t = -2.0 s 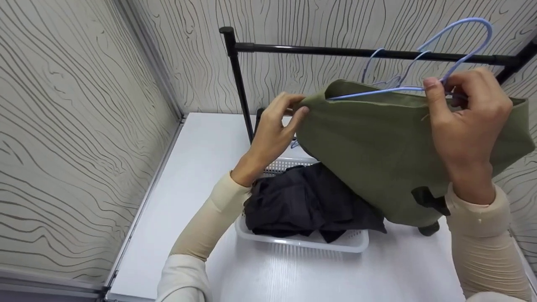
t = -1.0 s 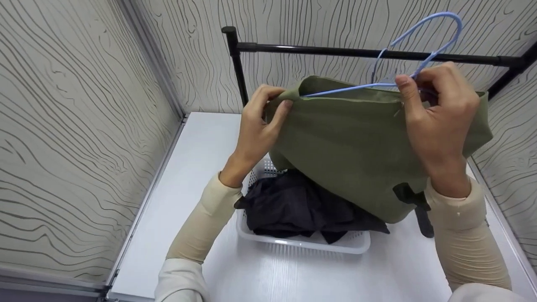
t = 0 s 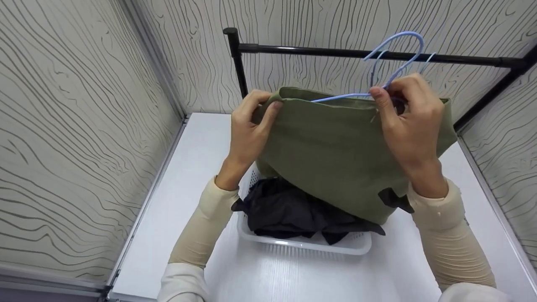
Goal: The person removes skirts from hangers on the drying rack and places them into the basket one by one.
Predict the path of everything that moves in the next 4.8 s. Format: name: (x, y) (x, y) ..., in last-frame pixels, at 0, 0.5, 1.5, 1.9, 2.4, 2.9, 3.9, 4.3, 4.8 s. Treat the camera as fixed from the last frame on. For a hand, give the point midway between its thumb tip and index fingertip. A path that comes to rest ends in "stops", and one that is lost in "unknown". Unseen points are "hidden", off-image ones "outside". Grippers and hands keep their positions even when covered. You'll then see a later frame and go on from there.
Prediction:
olive green skirt: (344, 153) (336, 158) (329, 165) (328, 165) (327, 165) (325, 166) (320, 174) (319, 182) (318, 188)
light blue wire hanger: (369, 95) (360, 104) (360, 113) (361, 114) (364, 115) (365, 115) (356, 118) (349, 118) (347, 115)
left hand: (287, 110) (280, 118) (268, 127) (266, 127) (264, 127) (261, 128) (260, 133) (270, 139) (275, 143)
right hand: (385, 100) (377, 107) (377, 117) (378, 118) (379, 117) (382, 119) (370, 115) (363, 113) (361, 107)

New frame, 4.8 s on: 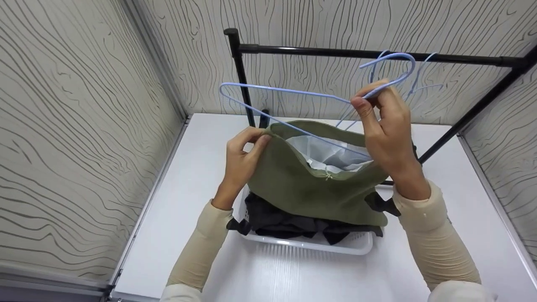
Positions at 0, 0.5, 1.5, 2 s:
light blue wire hanger: (347, 115) (352, 111) (372, 112) (400, 112)
left hand: (276, 143) (280, 145) (251, 133) (254, 134)
right hand: (361, 107) (366, 102) (386, 104) (415, 100)

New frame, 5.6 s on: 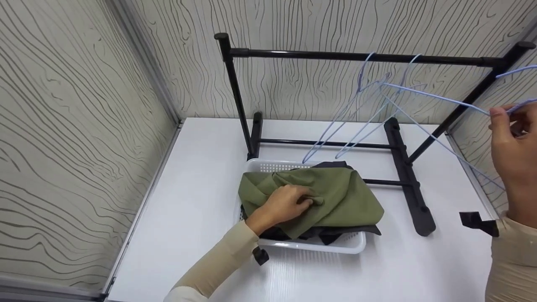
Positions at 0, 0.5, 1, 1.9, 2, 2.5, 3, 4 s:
light blue wire hanger: (483, 129) (497, 133) (506, 135) (466, 120) (463, 119) (460, 112) (455, 109) hidden
left hand: (320, 205) (320, 205) (320, 204) (319, 196) (318, 193) (313, 183) (303, 169) unknown
right hand: (505, 115) (519, 118) (526, 117) (490, 112) (487, 110) (486, 104) (480, 99) unknown

